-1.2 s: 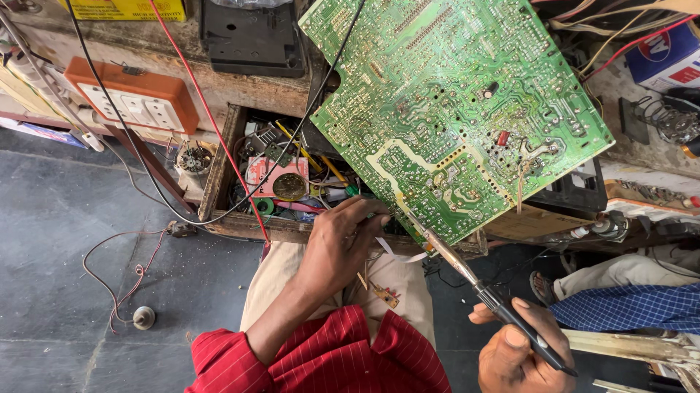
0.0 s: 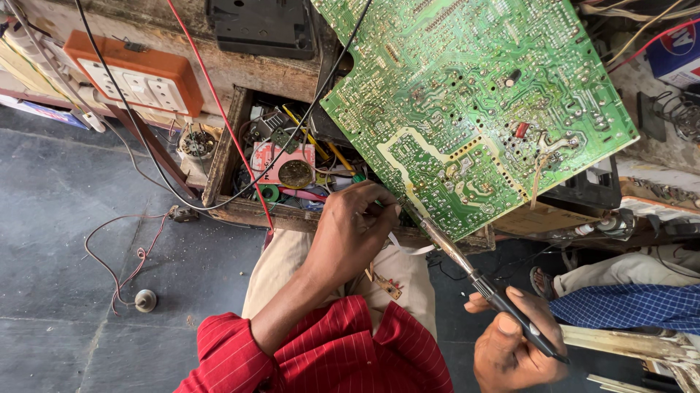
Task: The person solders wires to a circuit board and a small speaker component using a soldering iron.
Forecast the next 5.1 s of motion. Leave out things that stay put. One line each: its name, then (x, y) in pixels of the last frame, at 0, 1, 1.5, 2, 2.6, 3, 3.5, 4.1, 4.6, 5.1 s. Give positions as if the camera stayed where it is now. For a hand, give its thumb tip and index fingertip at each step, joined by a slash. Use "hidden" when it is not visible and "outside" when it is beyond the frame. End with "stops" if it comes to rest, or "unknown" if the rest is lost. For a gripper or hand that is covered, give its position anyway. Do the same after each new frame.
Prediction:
black-handled soldering iron: (483, 286) (481, 283) (478, 282) (492, 286) outside outside hidden hidden (685, 144) hidden
thin tan wire lead: (369, 273) (371, 274) (370, 275) (370, 274) (365, 255) (358, 242) (357, 259) stops
left hand: (392, 210)/(393, 203) (386, 213)/(389, 206) (385, 214)/(386, 209) (386, 213)/(387, 208) (391, 212)/(385, 210) (383, 205)/(383, 199) (359, 217)/(360, 200) (324, 300)/(325, 296) (333, 288)/(333, 276) (361, 284)/(354, 269)
right hand: (507, 312)/(512, 286) (509, 312)/(509, 285) (504, 311)/(504, 287) (524, 322)/(525, 296) outside outside (513, 198)/(507, 207) (618, 203)/(611, 212) (584, 244)/(574, 245) (598, 206)/(610, 209)

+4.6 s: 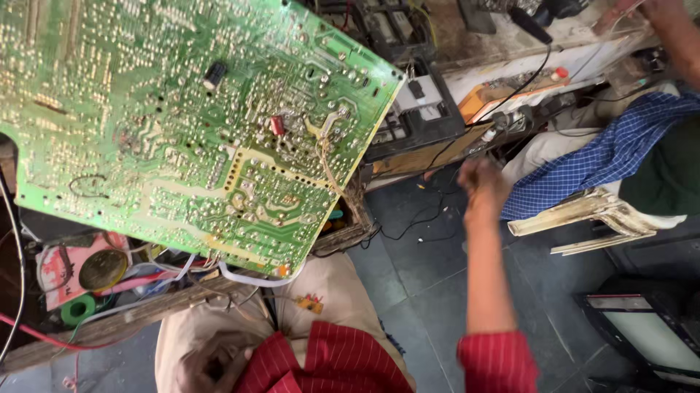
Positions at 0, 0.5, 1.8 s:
left hand: (249, 351)/(244, 338) (268, 338)/(258, 323) (277, 312)/(282, 308)
right hand: (484, 164)/(478, 169) (486, 115)/(498, 113) (444, 211)/(453, 208)

